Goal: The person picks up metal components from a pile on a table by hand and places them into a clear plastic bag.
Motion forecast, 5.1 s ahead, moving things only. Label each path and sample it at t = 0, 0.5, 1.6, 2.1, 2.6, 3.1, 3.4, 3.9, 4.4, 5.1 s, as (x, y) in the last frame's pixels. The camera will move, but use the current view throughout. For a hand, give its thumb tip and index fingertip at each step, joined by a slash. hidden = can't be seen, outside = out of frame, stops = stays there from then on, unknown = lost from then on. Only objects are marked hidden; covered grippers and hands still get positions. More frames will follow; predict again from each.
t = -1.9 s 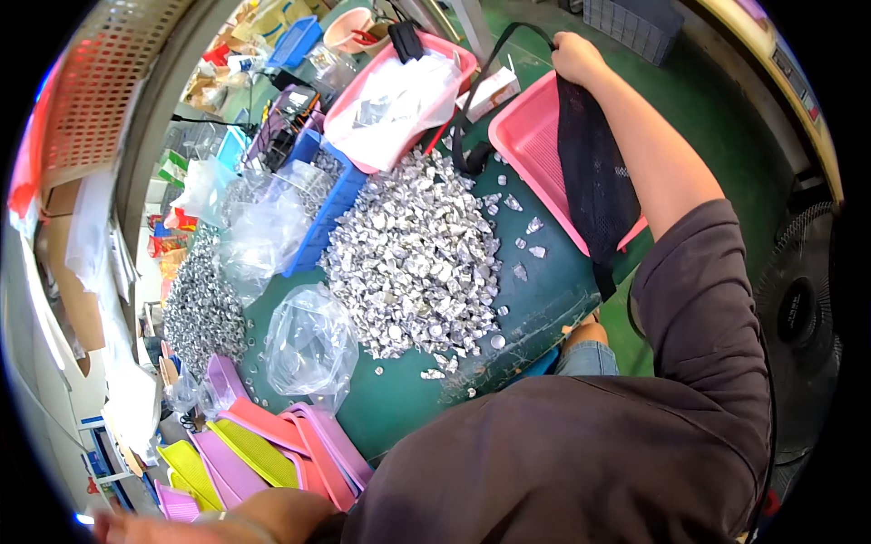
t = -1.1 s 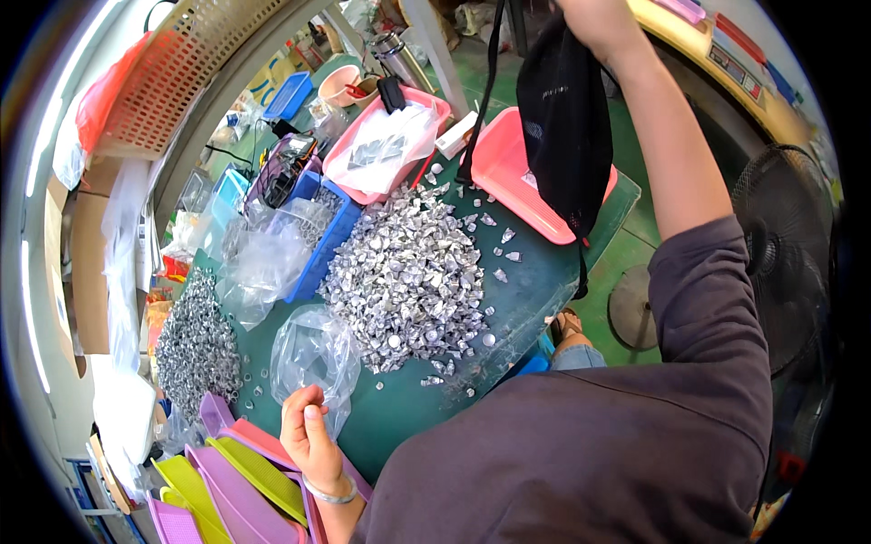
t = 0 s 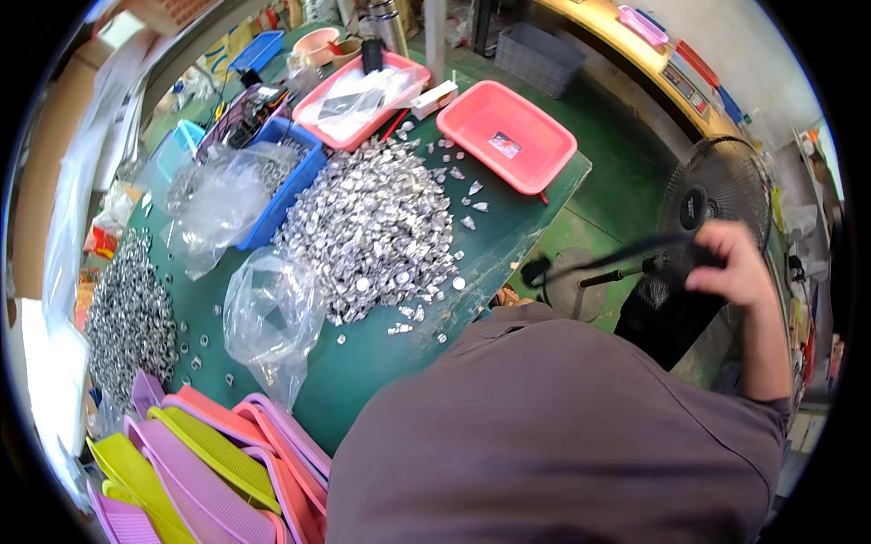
black waist bag: (670, 310) (527, 291) hidden (512, 213) (370, 396) (386, 410) (364, 389) (386, 397) (392, 423) (394, 460)
left hand: (386, 410)/(390, 405) (379, 430)/(381, 424) (421, 499)/(413, 492) (426, 499)/(408, 494) (410, 499)/(381, 518) (456, 486)/(434, 505) (440, 491)/(427, 500) (448, 515)/(447, 510) (408, 512)/(413, 497) (360, 472)/(386, 466)
right hand: (692, 287)/(701, 264) (618, 362)/(617, 358) (614, 332)/(617, 332) (599, 230)/(593, 232) (377, 382)/(365, 377) (383, 427)/(389, 424) (368, 401)/(375, 395) (380, 422)/(373, 403) (352, 421)/(387, 417) (354, 435)/(386, 431)

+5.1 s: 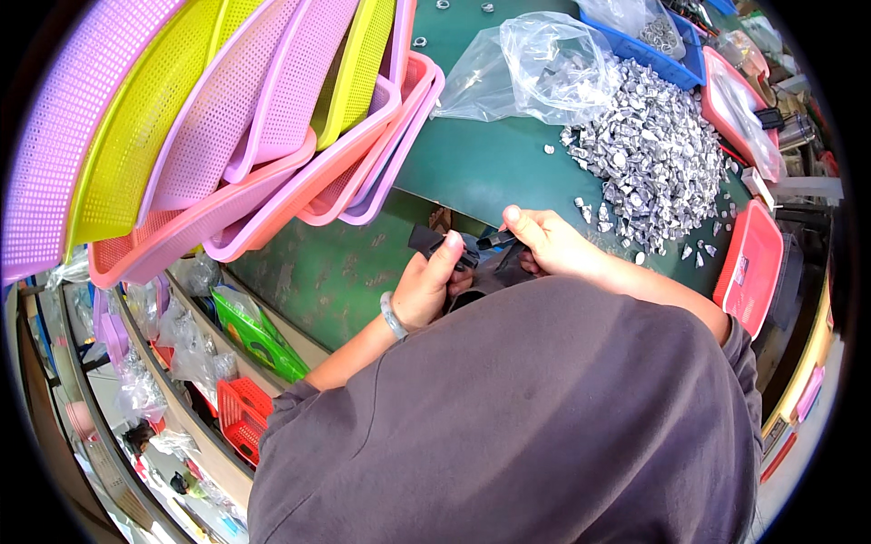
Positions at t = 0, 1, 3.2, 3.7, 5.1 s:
small round metal piece: (591, 258) (591, 258) (591, 258) hidden (581, 204)
left hand: (452, 231)/(466, 257) (446, 215)/(487, 244) unknown
right hand: (505, 208)/(501, 239) (493, 257)/(506, 246) (688, 360)/(703, 344) (607, 248)/(610, 248) (624, 249)/(628, 247)

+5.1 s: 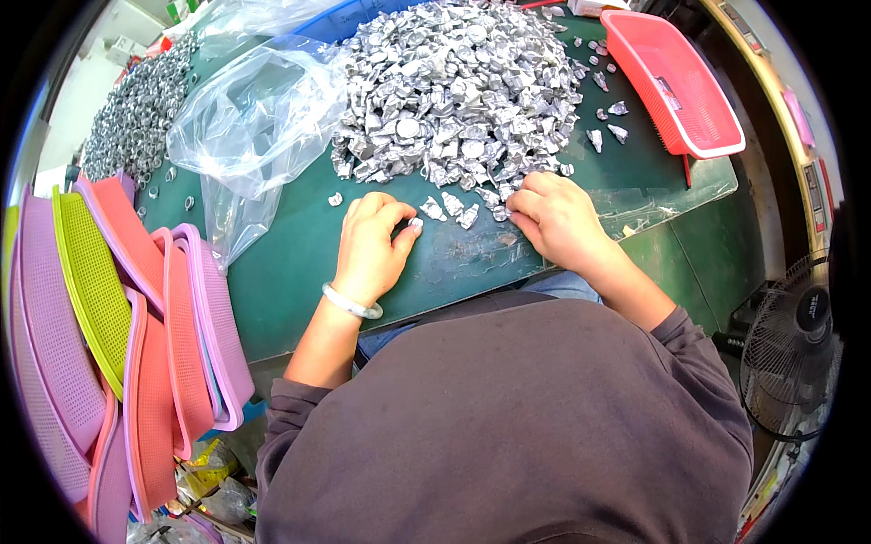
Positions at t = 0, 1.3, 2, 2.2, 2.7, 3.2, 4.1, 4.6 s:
small round metal piece: (415, 223) (298, 328) (255, 481) (259, 479) (260, 479) (262, 473) (279, 451) (291, 436)
small silver metal piece: (501, 214) (350, 279) (270, 441) (273, 439) (274, 443) (276, 445) (296, 408) (308, 386)
left hand: (411, 231)/(409, 214) (307, 302)/(325, 295) (264, 447)/(274, 444) (268, 446)/(277, 443) (269, 445)/(279, 442) (274, 442)/(274, 430) unknown
right hand: (520, 216)/(520, 210) (364, 287)/(341, 258) (272, 444)/(251, 424) (275, 443)/(256, 422) (282, 444)/(250, 430) (288, 438)/(252, 442) (281, 407)/(247, 415) (301, 372)/(279, 378)

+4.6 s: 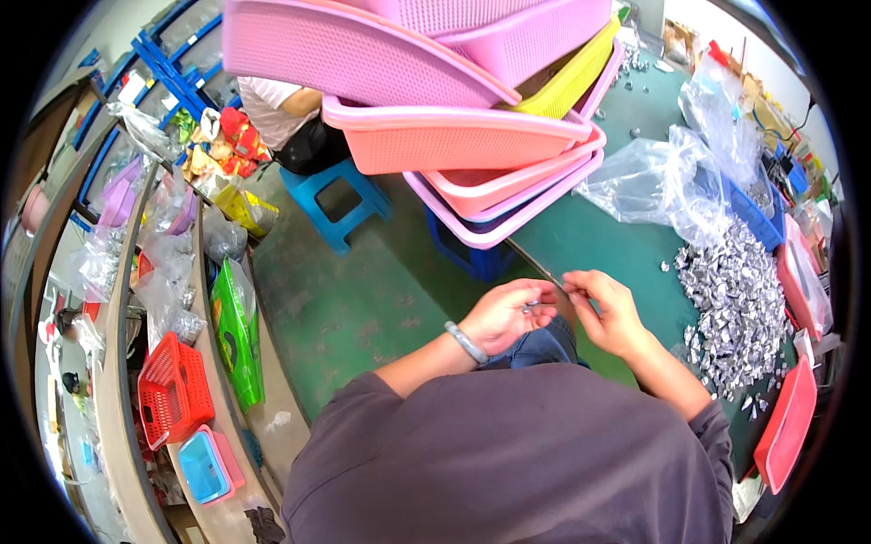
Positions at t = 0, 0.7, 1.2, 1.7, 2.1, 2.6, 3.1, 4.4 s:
left hand: (535, 289)/(551, 289) (689, 365)/(697, 370) (690, 397)/(699, 397) (693, 387)/(705, 394) (698, 372)/(711, 374) (688, 334)/(703, 330) (678, 323)/(692, 314) (720, 310)/(721, 317)
right hand: (579, 295)/(573, 279) (687, 425)/(693, 414) (715, 430)/(717, 423) unknown

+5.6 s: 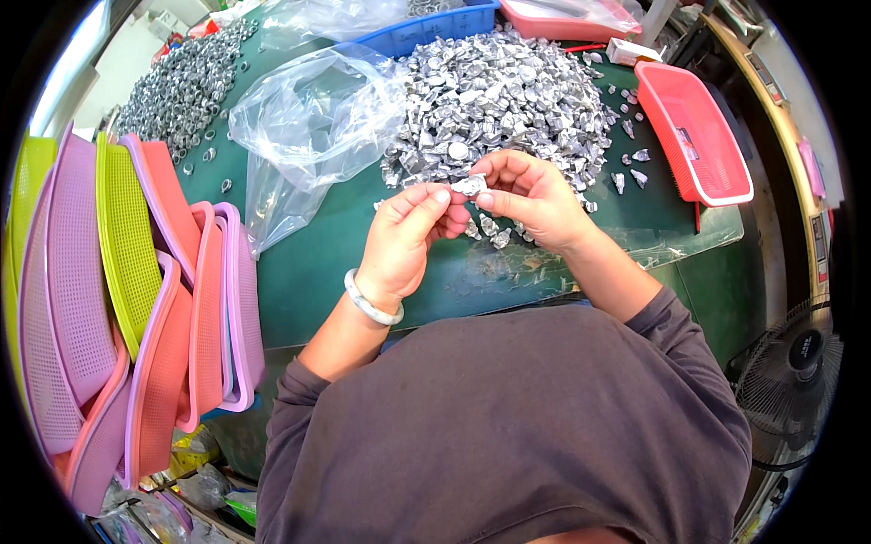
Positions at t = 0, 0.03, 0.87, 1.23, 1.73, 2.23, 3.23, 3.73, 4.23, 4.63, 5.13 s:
silver cone-shaped metal piece: (470, 185) (469, 186) (465, 193) (463, 192) (463, 194) (461, 200) (464, 199) (439, 211) (425, 230) (432, 223) (427, 200)
silver cone-shaped metal piece: hidden hidden hidden hidden hidden hidden hidden hidden (483, 103) (485, 119) (469, 176)
left hand: (437, 193)/(457, 196) (438, 194)/(457, 196) (442, 194)/(453, 201) (443, 194)/(452, 199) (442, 197)/(453, 203) (443, 200)/(455, 210) (445, 205)/(452, 187) (424, 201)/(438, 194) (424, 203)/(438, 205) (437, 192)/(447, 186) (464, 192)/(459, 174)
right hand: (483, 198)/(475, 176) (483, 200)/(475, 177) (474, 209)/(466, 184) (478, 208)/(468, 180) (479, 209)/(471, 179) (477, 218)/(466, 181) (482, 213)/(475, 165) (517, 147)/(515, 132) (491, 111)/(486, 98) (488, 132)/(488, 115) (477, 194)/(470, 158)

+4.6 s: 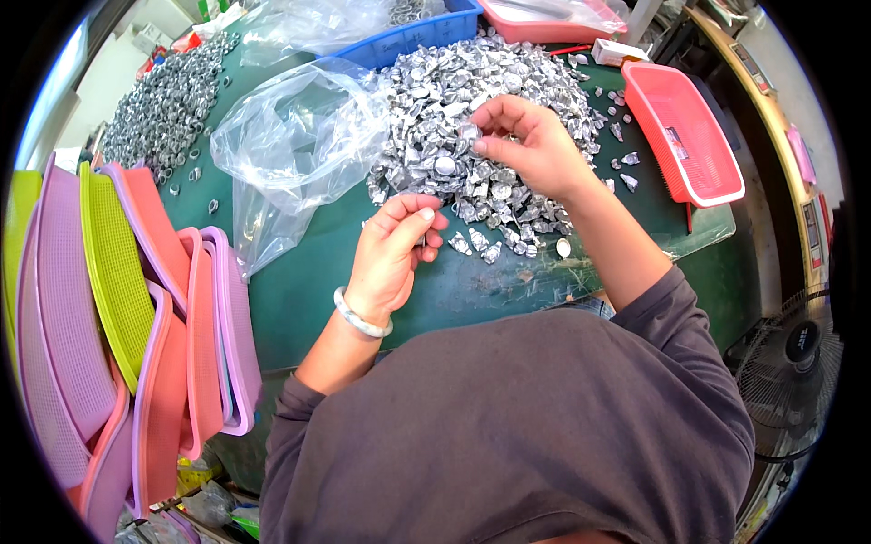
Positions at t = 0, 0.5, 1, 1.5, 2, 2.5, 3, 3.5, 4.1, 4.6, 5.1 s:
silver cone-shaped metal piece: (421, 242) (415, 221) (422, 236) (432, 247) (434, 245) (434, 252) (433, 256) (439, 245) (349, 210) hidden hidden
silver cone-shaped metal piece: (471, 133) (456, 194) (445, 200) (450, 204) (448, 207) (452, 210) (450, 214) (455, 217) (356, 202) hidden hidden
left hand: (425, 211)/(435, 204) (452, 212)/(446, 192) (423, 201)/(433, 206) (426, 205)/(449, 222) (430, 214)/(446, 215) (429, 213)/(452, 230) (436, 223)/(447, 225) (442, 219)/(448, 205) (343, 182)/(355, 172) (301, 128)/(300, 110) (325, 148)/(320, 132)
right hand: (475, 147)/(473, 129) (465, 212)/(457, 176) (464, 214)/(452, 174) (469, 202)/(458, 173) (465, 213)/(456, 179) (464, 191)/(454, 192) (470, 200)/(460, 191) (473, 218)/(461, 192) (543, 215)/(536, 200) (527, 261)/(532, 250) (534, 250)/(539, 237)

